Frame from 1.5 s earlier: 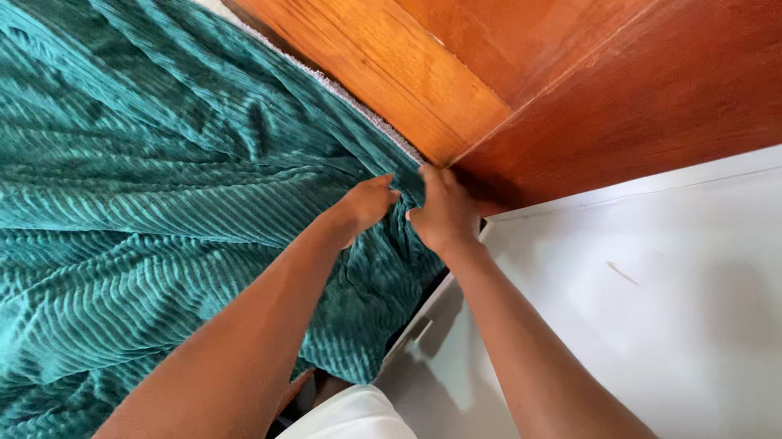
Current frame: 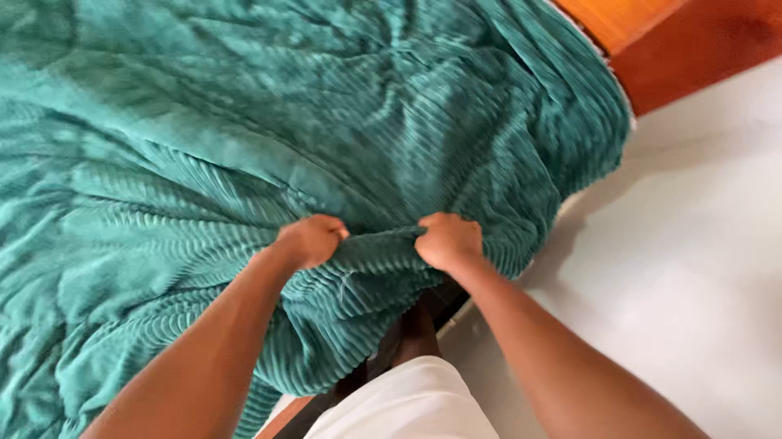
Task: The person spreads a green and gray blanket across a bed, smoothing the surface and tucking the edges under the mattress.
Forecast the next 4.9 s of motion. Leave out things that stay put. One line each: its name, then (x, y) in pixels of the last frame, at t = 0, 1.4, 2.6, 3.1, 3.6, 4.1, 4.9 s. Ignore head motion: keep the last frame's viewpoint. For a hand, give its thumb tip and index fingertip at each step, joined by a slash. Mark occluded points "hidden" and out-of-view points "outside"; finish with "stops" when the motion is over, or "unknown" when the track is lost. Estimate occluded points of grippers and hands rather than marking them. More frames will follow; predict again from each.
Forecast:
green ribbed blanket with gray lining: (281, 159) (272, 218) (265, 215) (267, 215) (255, 175) (255, 175) (293, 148)
left hand: (341, 245)/(339, 238) (292, 363)/(298, 367) (298, 321)/(308, 319) (285, 388)/(295, 378) (367, 233)/(360, 227) (444, 117)/(420, 99) (480, 83)/(472, 111)
right hand: (426, 238)/(420, 223) (338, 378)/(335, 363) (360, 343)/(347, 309) (339, 364)/(327, 362) (398, 250)/(398, 234) (493, 141)/(516, 86) (490, 165)/(522, 132)

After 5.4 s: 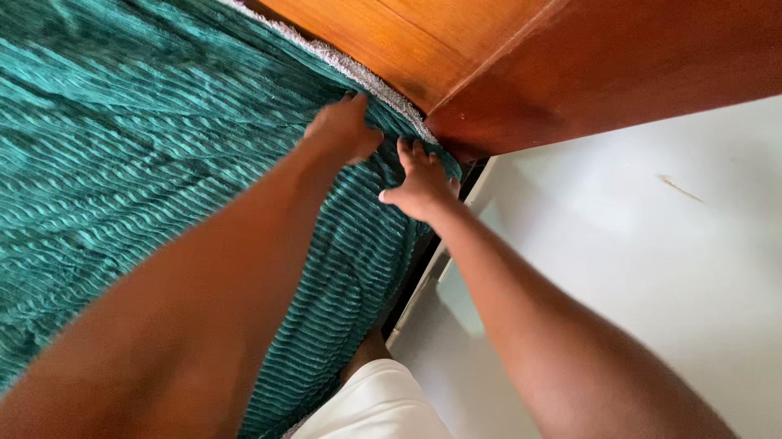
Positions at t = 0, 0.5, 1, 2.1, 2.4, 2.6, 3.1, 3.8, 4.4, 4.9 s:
green ribbed blanket with gray lining: (171, 159) (150, 193) (160, 177) (103, 261) (113, 283) (98, 296) (86, 301) (53, 308) (79, 313) (73, 302)
left hand: (377, 133)/(361, 99) (335, 226)/(333, 175) (306, 268)/(299, 219) outside/(124, 408) outside/(111, 430) outside outside outside outside outside
right hand: (383, 198)/(403, 135) (340, 240)/(348, 176) (325, 275)/(324, 222) outside/(142, 428) outside/(164, 401) outside/(171, 396) outside/(140, 426) outside outside outside

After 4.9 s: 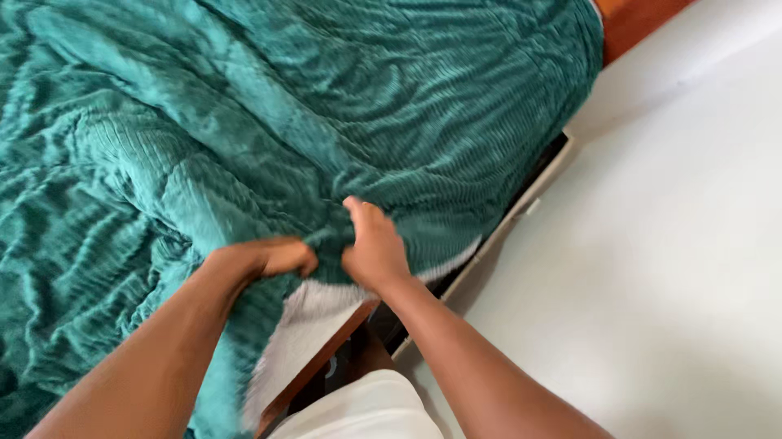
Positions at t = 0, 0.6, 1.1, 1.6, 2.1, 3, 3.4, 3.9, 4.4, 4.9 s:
green ribbed blanket with gray lining: (244, 152) (222, 188) (245, 175) (247, 170) (243, 184) (115, 289) (97, 318) (99, 277) (58, 333) outside
left hand: (306, 270)/(294, 267) (322, 324)/(318, 304) (328, 273)/(329, 283) (328, 279)/(328, 274) (325, 320)/(320, 320) outside/(253, 373) (220, 380)/(226, 357) outside/(206, 356) outside/(168, 410) outside
right hand: (353, 242)/(345, 197) (361, 302)/(347, 286) (345, 273)/(344, 273) (341, 283)/(339, 294) (335, 325)/(334, 334) (332, 365)/(328, 345) (204, 438)/(211, 373) (251, 391)/(250, 373) (254, 413)/(251, 391) outside

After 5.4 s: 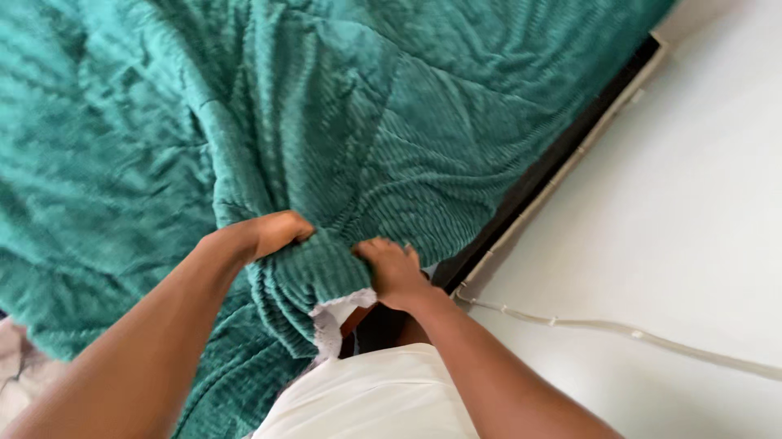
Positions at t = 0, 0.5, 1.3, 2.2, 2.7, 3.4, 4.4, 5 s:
green ribbed blanket with gray lining: (269, 146) (242, 146) (275, 150) (282, 159) (289, 119) (289, 139) (206, 204) (231, 207)
left hand: (304, 238)/(295, 247) (310, 239)/(313, 256) (357, 295)/(375, 268) (354, 281)/(362, 249) (325, 257)/(330, 212) (301, 271)/(303, 230) (211, 363)/(213, 317) (239, 370)/(234, 315)
right hand: (370, 279)/(356, 251) (350, 272)/(367, 228) (378, 281)/(391, 283) (378, 286)/(372, 247) (371, 251)/(370, 222) (337, 262)/(349, 237) (260, 341)/(240, 302) (275, 320)/(257, 302)

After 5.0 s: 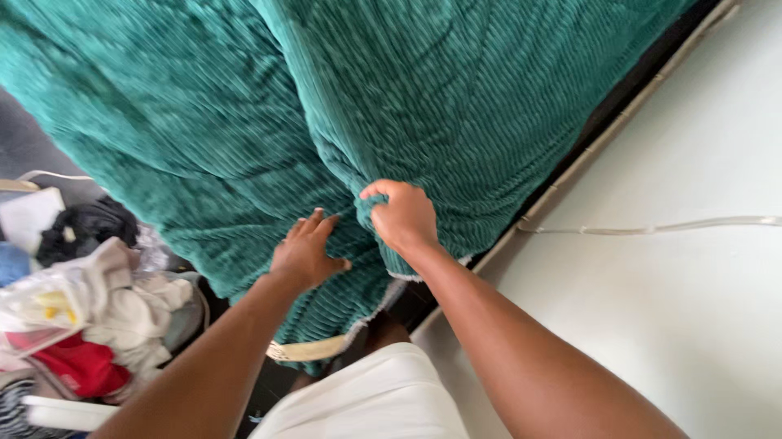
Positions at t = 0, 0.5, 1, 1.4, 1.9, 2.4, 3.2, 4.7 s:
green ribbed blanket with gray lining: (336, 110) (313, 140) (258, 125) (242, 154) (249, 155) (216, 162) (211, 182) (275, 180)
left hand: (344, 268)/(334, 222) (329, 273)/(335, 262) (290, 275)/(295, 273) (296, 303)/(278, 256) (260, 315)/(269, 287) (254, 347)/(262, 316) (276, 350)/(276, 334) (353, 312)/(352, 303)
right hand: (385, 215)/(365, 201) (359, 278)/(339, 234) (307, 298)/(307, 287) (218, 341)/(224, 322) (294, 302)/(336, 299) (288, 306)/(343, 290) (330, 297)/(307, 273) (292, 347)/(314, 323)

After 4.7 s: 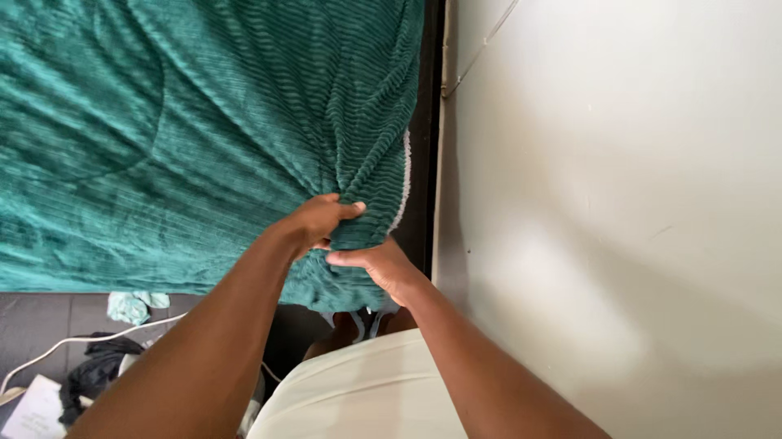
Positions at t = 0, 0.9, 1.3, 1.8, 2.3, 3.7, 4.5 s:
green ribbed blanket with gray lining: (214, 140) (272, 144) (281, 164) (250, 149) (233, 141) (235, 154) (239, 157)
left hand: (362, 205)/(358, 210) (421, 235)/(413, 239) (409, 243)/(391, 228) (368, 225)/(349, 197) (329, 269)/(340, 226) (319, 256)/(321, 256) (337, 269)/(337, 256)
right hand: (337, 261)/(341, 241) (422, 219)/(434, 180) (451, 226)/(472, 178) (377, 240)/(374, 200) (361, 261)/(357, 250) (343, 279)/(339, 250) (375, 265)/(375, 233)

